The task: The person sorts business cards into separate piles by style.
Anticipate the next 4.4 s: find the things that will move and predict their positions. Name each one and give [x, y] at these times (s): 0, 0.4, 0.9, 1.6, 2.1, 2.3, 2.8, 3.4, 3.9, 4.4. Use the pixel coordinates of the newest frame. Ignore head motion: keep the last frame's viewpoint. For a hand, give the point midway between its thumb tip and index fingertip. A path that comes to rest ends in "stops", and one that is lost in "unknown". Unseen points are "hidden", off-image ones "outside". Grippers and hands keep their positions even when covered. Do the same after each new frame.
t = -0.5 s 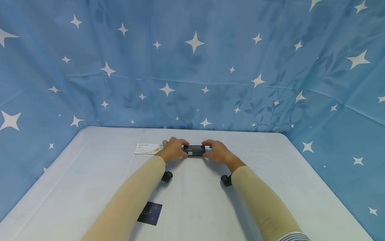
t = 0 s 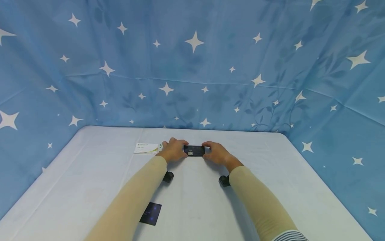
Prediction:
dark purple business card: [149, 213] [149, 213] [149, 213] [149, 213] [149, 213] [149, 213] [142, 213] [158, 196] [185, 161] [194, 150]
left hand: [191, 151] [191, 151] [191, 151] [179, 157] [150, 190] [142, 204] [139, 211] [154, 195] [182, 161] [192, 150]
right hand: [205, 151] [205, 151] [205, 151] [192, 159] [168, 190] [161, 203] [158, 213] [170, 195] [196, 161] [204, 150]

